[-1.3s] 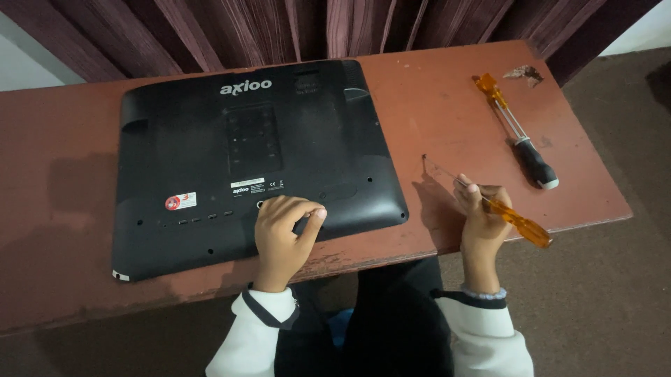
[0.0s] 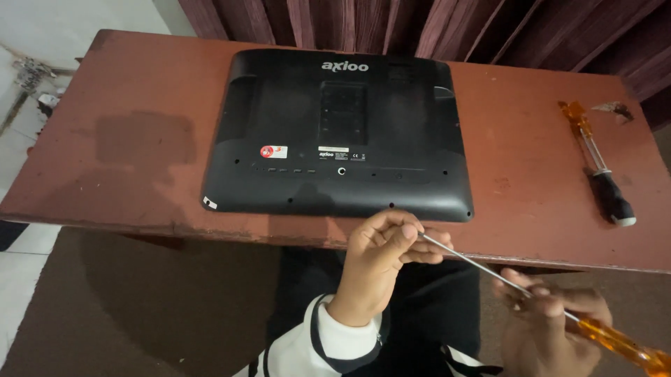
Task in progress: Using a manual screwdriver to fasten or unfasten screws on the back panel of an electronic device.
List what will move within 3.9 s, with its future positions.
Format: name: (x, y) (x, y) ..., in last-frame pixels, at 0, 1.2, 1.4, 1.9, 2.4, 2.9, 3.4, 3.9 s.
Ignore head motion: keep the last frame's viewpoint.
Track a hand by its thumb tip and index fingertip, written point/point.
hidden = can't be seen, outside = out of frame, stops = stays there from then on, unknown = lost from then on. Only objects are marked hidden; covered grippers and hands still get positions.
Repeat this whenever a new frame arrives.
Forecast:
orange-handled screwdriver: (577, 322) (439, 269) (376, 201) (296, 141) (301, 153) (288, 150) (270, 155) (272, 155)
small dark screw: (420, 234) hidden hidden (275, 191) (277, 192) hidden hidden hidden
left hand: (413, 226)/(423, 230) (324, 225)/(334, 229) (297, 201)/(305, 202) (279, 194)/(281, 194) (282, 192)/(273, 198) (289, 190)/(284, 196) (283, 195)/(283, 192) (287, 188)/(286, 183)
right hand: (553, 301)/(550, 302) (389, 261)/(384, 248) (335, 219)/(327, 204) (267, 170)/(283, 175) (274, 175)/(286, 170) (266, 177)/(272, 174) (268, 177)/(275, 175) (267, 179)/(268, 172)

